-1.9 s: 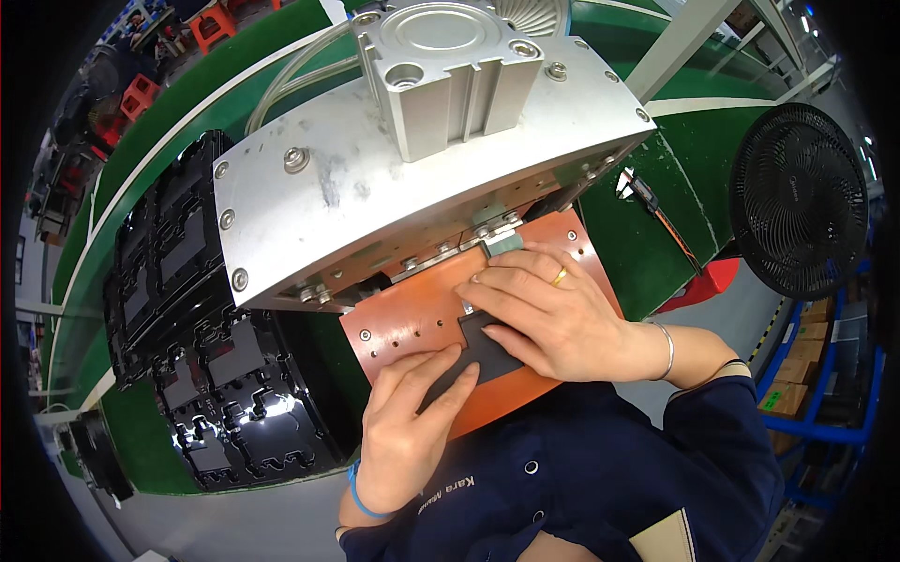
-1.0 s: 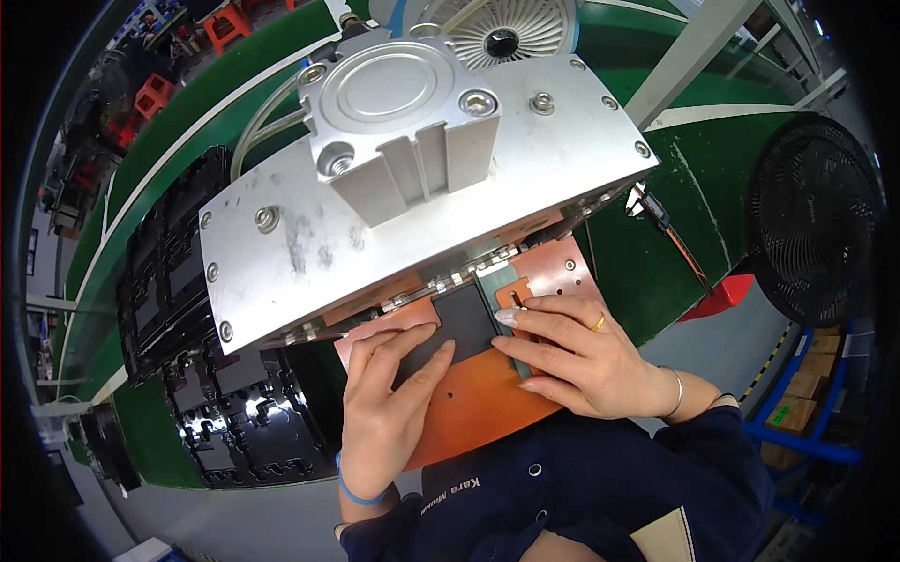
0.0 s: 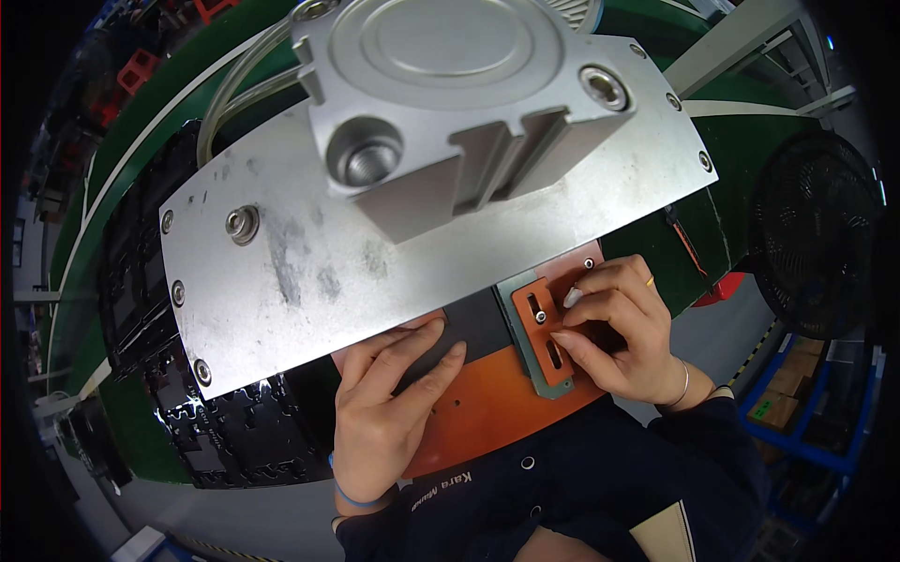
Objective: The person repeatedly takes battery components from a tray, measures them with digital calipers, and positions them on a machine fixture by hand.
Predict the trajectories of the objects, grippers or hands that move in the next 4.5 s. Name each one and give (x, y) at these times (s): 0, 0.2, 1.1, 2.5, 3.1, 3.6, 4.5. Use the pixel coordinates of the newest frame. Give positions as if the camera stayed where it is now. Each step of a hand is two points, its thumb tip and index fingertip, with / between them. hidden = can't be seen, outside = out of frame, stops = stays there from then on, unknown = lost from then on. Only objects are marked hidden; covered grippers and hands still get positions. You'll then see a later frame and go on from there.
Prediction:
black L-shaped battery: (467, 334) (466, 334) (459, 323) (411, 379) (433, 407) stops
digital calipers: (676, 225) (676, 225) (676, 225) (673, 213) (591, 348) (577, 344) (576, 341)
left hand: (437, 379)/(459, 345) (436, 383)/(458, 347) (431, 382)/(462, 347) (405, 357)/(390, 348) (439, 385)/(420, 367) stops
right hand: (553, 339)/(570, 320) (545, 356)/(542, 334) (528, 365)/(513, 334) (679, 232)/(686, 217) (578, 336)/(596, 283) (570, 334)/(593, 279) (568, 330)/(595, 279)

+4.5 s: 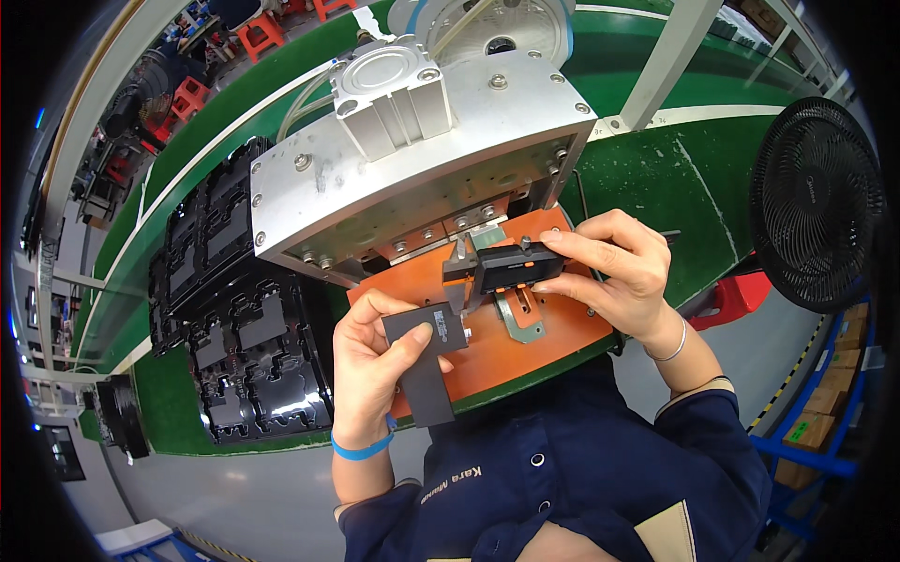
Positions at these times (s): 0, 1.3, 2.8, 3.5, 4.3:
black L-shaped battery: (423, 353) (419, 351) (320, 346) (210, 349) (210, 349)
black L-shaped battery: (225, 409) (225, 409) (225, 409) (237, 401) (453, 342)
digital calipers: (516, 264) (516, 285) (611, 240) (660, 194) (636, 196)
left hand: (425, 325)/(411, 316) (416, 325)/(405, 311) (325, 353)/(305, 336) (229, 403)/(222, 396) (448, 327)/(417, 344)
right hand: (542, 290)/(547, 232) (539, 306)/(542, 253) (618, 271)/(635, 215) (662, 210)/(671, 190) (578, 262)/(579, 258)

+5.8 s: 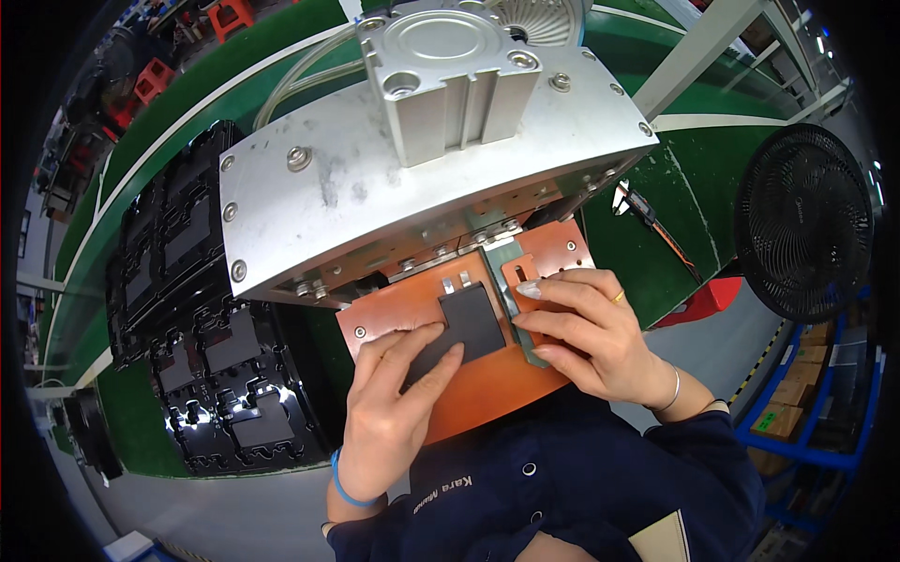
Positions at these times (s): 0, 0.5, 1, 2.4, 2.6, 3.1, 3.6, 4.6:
black L-shaped battery: (461, 330) (459, 303) (462, 306) (455, 306) (456, 306) (472, 339) (460, 416) (425, 373)
digital calipers: (643, 212) (643, 212) (643, 212) (643, 212) (643, 212) (643, 212) (643, 212) (533, 273)
left hand: (427, 387)/(456, 348) (426, 360)/(452, 321) (432, 361)/(456, 322) (428, 349)/(417, 300) (433, 346)/(414, 305) (441, 371)/(439, 346) (458, 425)/(450, 345) (439, 348)/(431, 332)
right hand: (539, 347)/(527, 319) (527, 364)/(509, 323) (531, 371)/(515, 330) (507, 366)/(493, 322) (511, 359)/(497, 318) (502, 331)/(490, 305) (595, 312)/(598, 290) (571, 304)/(587, 254)

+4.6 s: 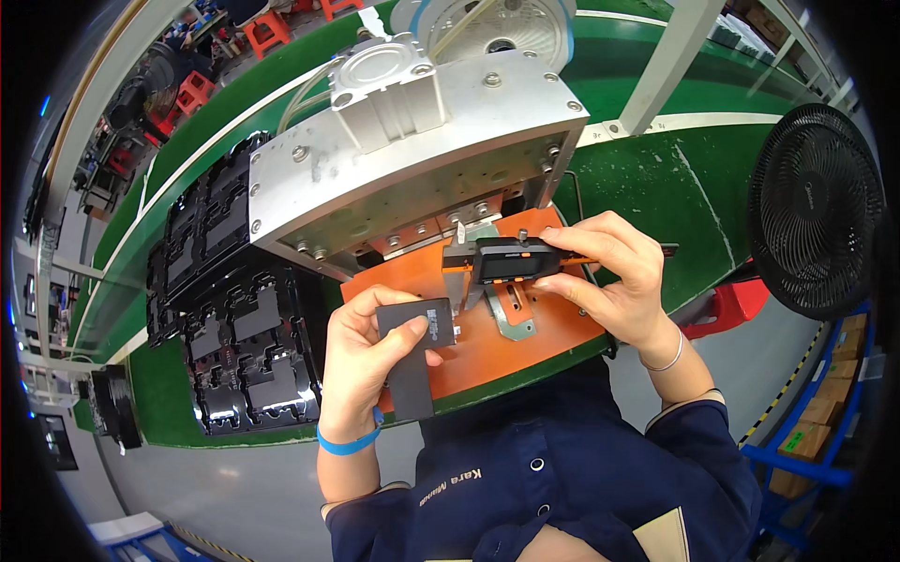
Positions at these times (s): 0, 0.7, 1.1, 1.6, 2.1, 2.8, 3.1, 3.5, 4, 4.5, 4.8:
black L-shaped battery: (205, 339) (205, 339) (205, 339) (205, 339) (205, 339) (205, 339) (205, 339) (205, 339) (205, 339) (173, 337) (144, 290)
black L-shaped battery: (411, 346) (407, 347) (406, 347) (405, 346) (404, 346) (402, 343) (391, 344) (220, 404) (230, 397) (198, 399) (159, 359)
digital calipers: (515, 260) (499, 263) (498, 265) (499, 271) (499, 279) (498, 284) (502, 291) (666, 191) (643, 204) stops
black plastic battery tray: (243, 353) (243, 353) (243, 353) (243, 353) (243, 353) (243, 353) (243, 353) (243, 353) (255, 357) (227, 356) (194, 315)
left hand: (420, 320)/(416, 308) (415, 319)/(411, 309) (415, 321)/(411, 308) (413, 320)/(409, 305) (413, 318)/(407, 304) (411, 316)/(405, 303) (388, 328)/(385, 305) (205, 403)/(193, 385) (200, 398)/(193, 401) (164, 404)/(158, 387) (130, 357)/(131, 340)
right hand: (541, 284)/(548, 233) (529, 289)/(532, 239) (528, 290)/(531, 238) (528, 294)/(535, 246) (527, 301)/(534, 252) (525, 308)/(532, 258) (545, 299)/(556, 250) (678, 214)/(684, 190) (654, 215)/(663, 197) (664, 212)/(670, 198) (666, 212)/(670, 201)

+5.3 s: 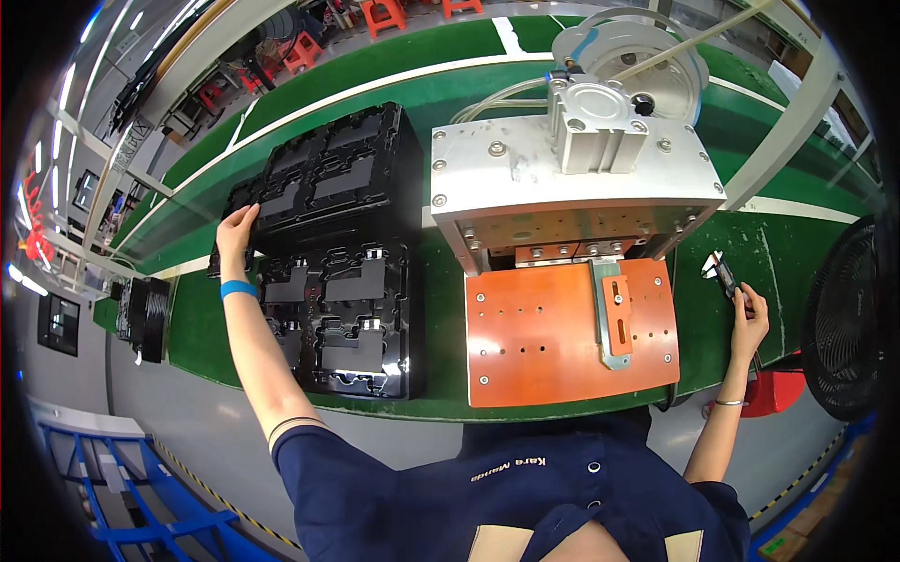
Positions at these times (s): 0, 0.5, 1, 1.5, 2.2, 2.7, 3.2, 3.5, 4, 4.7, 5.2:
black L-shaped battery: (287, 287) (287, 287) (281, 286) (356, 290) (571, 298) (531, 336) (553, 358) stops
left hand: (253, 206)/(248, 205) (255, 247)/(249, 264) (281, 263)/(266, 288) (572, 343)/(551, 317) (599, 298)/(531, 292) (541, 323)/(503, 338) (520, 383)/(537, 356) (512, 389)/(541, 362) (517, 387)/(540, 367) (512, 390)/(540, 366) (510, 384)/(540, 359)
right hand: (738, 292)/(743, 283) (741, 290)/(744, 282) (750, 288)/(754, 279) (580, 388)/(583, 345) (396, 422)/(374, 395) (623, 333)/(628, 323) (581, 338)/(576, 321) (581, 334)/(573, 309) (583, 342)/(572, 316) (589, 337)/(584, 311) (625, 342)/(617, 320)

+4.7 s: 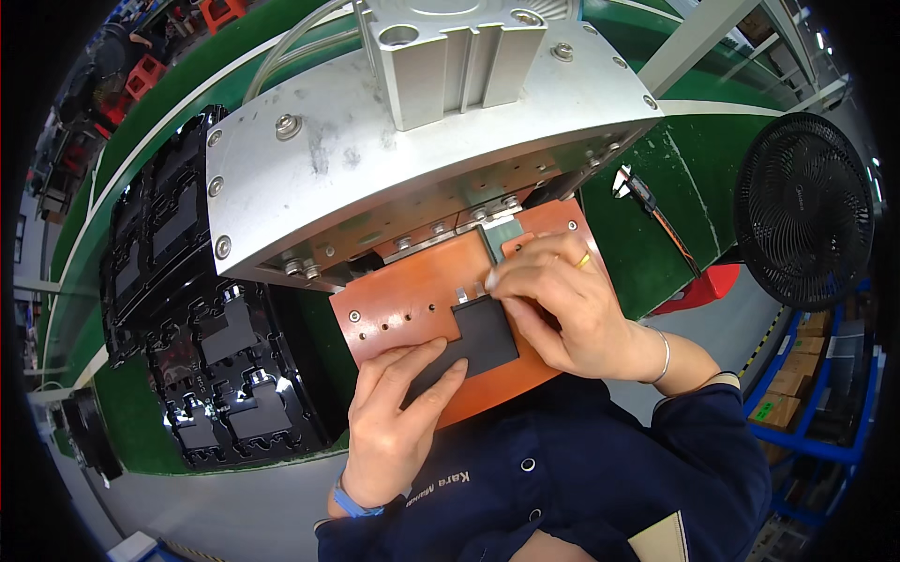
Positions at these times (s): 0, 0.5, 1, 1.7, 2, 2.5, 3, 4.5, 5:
black L-shaped battery: (474, 344) (471, 339) (456, 284) (458, 290) (457, 289) (456, 286) (450, 285) (175, 352) hidden
black L-shaped battery: (197, 434) (197, 434) (197, 434) (197, 434) (197, 434) (197, 434) (197, 434) (197, 434) (221, 329)
left hand: (438, 395)/(459, 363) (432, 390)/(456, 357) (421, 339)/(441, 302) (423, 343)/(446, 306) (424, 342)/(447, 305) (423, 341)/(446, 307) (423, 335)/(439, 304) (170, 345)/(165, 337) (212, 339)/(206, 343)
right hand: (506, 311)/(492, 286) (551, 305)/(536, 288) (528, 353)/(510, 311) (535, 356)/(524, 311) (523, 361)/(499, 312) (519, 359)/(502, 308) (538, 339)/(527, 289) (520, 364)/(509, 358) (561, 341)/(553, 332)

